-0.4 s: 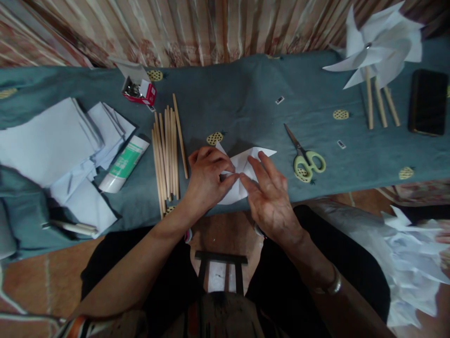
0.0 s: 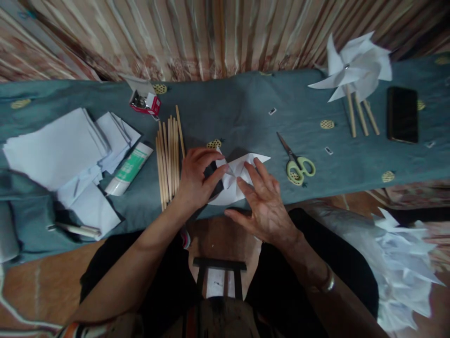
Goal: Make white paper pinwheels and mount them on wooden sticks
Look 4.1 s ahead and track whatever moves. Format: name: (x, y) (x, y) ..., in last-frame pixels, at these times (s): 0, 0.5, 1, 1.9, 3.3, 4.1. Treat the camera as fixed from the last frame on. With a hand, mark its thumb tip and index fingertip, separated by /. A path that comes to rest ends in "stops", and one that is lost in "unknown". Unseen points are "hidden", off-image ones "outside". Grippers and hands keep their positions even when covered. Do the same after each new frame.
white paper pinwheel: (234, 177) (234, 177) (232, 176) (224, 184) (222, 179) (249, 197)
left hand: (227, 167)/(226, 161) (213, 175)/(215, 172) (212, 169)/(225, 177) (230, 200)/(226, 173) (220, 186)/(214, 173) (248, 198)/(242, 178)
right hand: (228, 210)/(234, 180) (241, 192)/(234, 185) (242, 188)/(233, 181) (226, 205)/(224, 181) (256, 197)/(285, 144) (243, 217)/(253, 183)

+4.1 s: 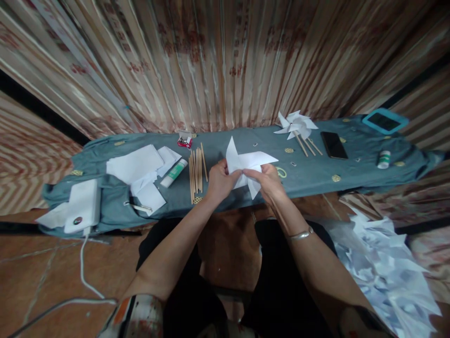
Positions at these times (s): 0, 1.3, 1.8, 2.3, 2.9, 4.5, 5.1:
white paper pinwheel: (243, 170) (219, 160) (189, 147) (182, 145) (123, 146) (147, 138) (152, 139)
left hand: (243, 172)/(240, 165) (217, 163)/(218, 163) (188, 148)/(188, 151) (181, 146)/(181, 150) (125, 145)/(125, 145) (151, 139)/(148, 136) (154, 139)/(156, 142)
right hand: (240, 170)/(244, 164) (244, 150)/(242, 150) (204, 179)/(204, 177) unknown

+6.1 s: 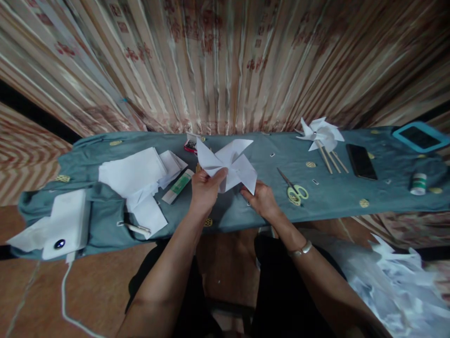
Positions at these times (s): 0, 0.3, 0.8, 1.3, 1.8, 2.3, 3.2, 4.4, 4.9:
white paper pinwheel: (228, 167) (227, 168) (234, 172) (246, 175) (246, 176) (246, 176) (246, 176) (247, 177) (249, 180)
small metal thumbtack: hidden hidden (264, 179) (249, 179) (249, 180) (248, 181) (249, 181) (250, 181) (251, 184)
left hand: (228, 170)/(225, 171) (228, 171)/(225, 172) (236, 174)/(234, 173) (248, 179)/(247, 177) (248, 180)/(247, 178) (248, 180)/(246, 178) (248, 179)/(246, 177) (251, 181)/(248, 179) (252, 182)/(247, 181)
right hand: (243, 191)/(240, 190) (244, 194)/(239, 193) (267, 180)/(268, 178) (254, 181)/(251, 180) (253, 182)/(252, 181) (252, 183)/(251, 182) (252, 182)/(250, 182) (252, 184)/(253, 183) (253, 184)/(264, 164)

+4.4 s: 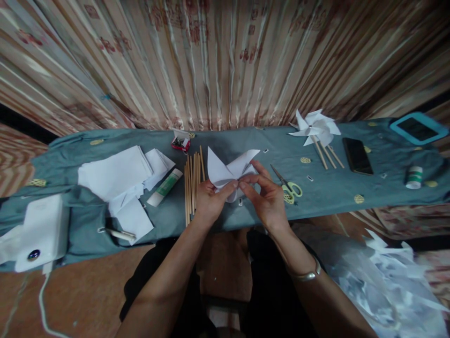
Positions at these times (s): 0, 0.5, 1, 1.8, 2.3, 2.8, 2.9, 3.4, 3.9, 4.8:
right hand: (240, 185)/(241, 184) (240, 186)/(254, 163) (241, 188)/(255, 163) (242, 185)/(255, 163) (240, 184)/(251, 168) (240, 184)/(247, 169) (239, 184)/(246, 170) stops

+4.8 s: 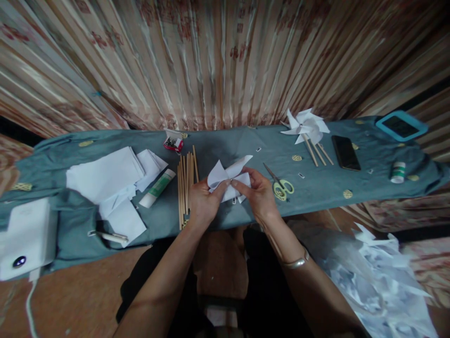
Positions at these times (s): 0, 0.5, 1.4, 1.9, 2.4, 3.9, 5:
white paper pinwheel: (230, 178) (230, 179) (231, 180) (232, 180) (231, 181) (231, 187) (244, 185)
left hand: (229, 181)/(228, 182) (229, 182)/(228, 182) (231, 184)/(228, 181) (231, 183)/(229, 182) (231, 186)/(226, 183) (234, 190)/(229, 188) (202, 174)/(201, 164)
right hand: (231, 181)/(238, 171) (231, 182)/(239, 170) (233, 183)/(239, 170) (233, 182)/(240, 172) (234, 184)/(240, 174) (233, 191)/(237, 190) (245, 186)/(246, 181)

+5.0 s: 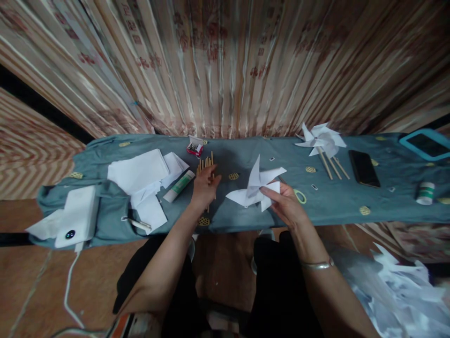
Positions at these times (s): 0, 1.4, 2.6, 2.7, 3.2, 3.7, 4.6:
white paper pinwheel: (258, 188) (262, 191) (263, 205) (264, 205) (267, 209) (267, 210) (265, 195)
wooden stick: (212, 169) (220, 171) (253, 194) (257, 195) (266, 196) (268, 195) (243, 225)
left hand: (219, 176)/(218, 167) (224, 168)/(223, 160) (257, 200)/(257, 199) (258, 199)/(258, 202) (260, 204)/(258, 208) (257, 206)/(257, 211) (260, 207)/(258, 217)
right hand: (260, 189)/(260, 185) (269, 194)/(266, 191) (276, 201)/(267, 203) (280, 201)/(268, 201) (284, 212)/(278, 196) (282, 210)/(277, 197) (267, 195)/(267, 196)

